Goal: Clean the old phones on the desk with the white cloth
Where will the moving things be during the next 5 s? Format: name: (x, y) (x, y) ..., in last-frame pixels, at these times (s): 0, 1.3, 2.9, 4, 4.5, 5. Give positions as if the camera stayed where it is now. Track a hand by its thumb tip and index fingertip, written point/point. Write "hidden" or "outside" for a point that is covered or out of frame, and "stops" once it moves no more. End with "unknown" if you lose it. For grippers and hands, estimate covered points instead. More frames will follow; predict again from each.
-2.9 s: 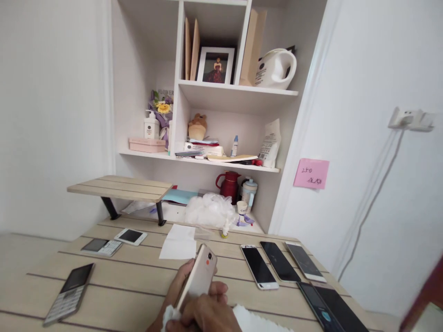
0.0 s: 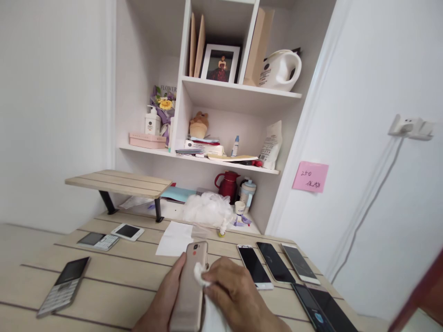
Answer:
gold phone: (189, 288) (180, 277) hidden (206, 276) (204, 280) (203, 279)
white cleaning cloth: (211, 312) (189, 314) (224, 298) (223, 296) (215, 298) (214, 299)
left hand: (195, 257)/(204, 266) (183, 261)/(192, 269) unknown
right hand: (209, 285)/(201, 284) (194, 299)/(185, 298) (225, 260)/(217, 258) (228, 259)/(217, 258) (223, 265)/(213, 264) (224, 268)/(211, 262)

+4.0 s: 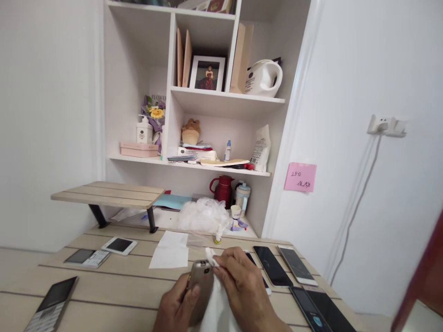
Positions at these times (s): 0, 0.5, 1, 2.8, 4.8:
gold phone: (199, 289) (198, 292) (197, 292) (188, 311) (195, 285)
white cleaning cloth: (217, 309) (210, 311) (209, 313) (211, 318) outside
left hand: (202, 286)/(205, 292) (206, 292)/(210, 297) (205, 292)/(207, 299) (198, 267)/(206, 266) (201, 284)/(193, 275)
right hand: (220, 269)/(210, 268) (216, 275)/(205, 275) (216, 278)/(203, 273) (212, 270)/(204, 270) outside/(201, 269)

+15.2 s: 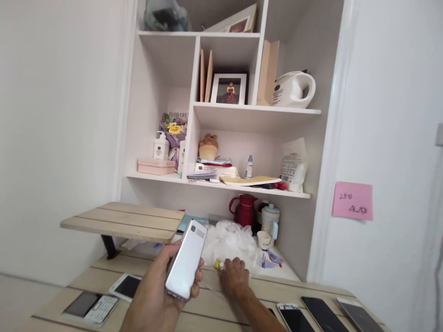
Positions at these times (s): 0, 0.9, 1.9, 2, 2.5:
large silver keypad phone: (186, 259) (223, 288) (228, 297) (230, 299) (236, 308)
small white and yellow spray bottle: (219, 265) (264, 311) (283, 327) (286, 325) (282, 305)
left hand: (186, 245)/(194, 244) (231, 275)/(224, 261) (225, 272)/(233, 279) (226, 274)/(235, 282) (231, 279)/(245, 288)
right hand: (223, 271)/(227, 267) outside/(251, 299) (283, 292)/(255, 260) (281, 290)/(259, 261) (272, 302)/(261, 275)

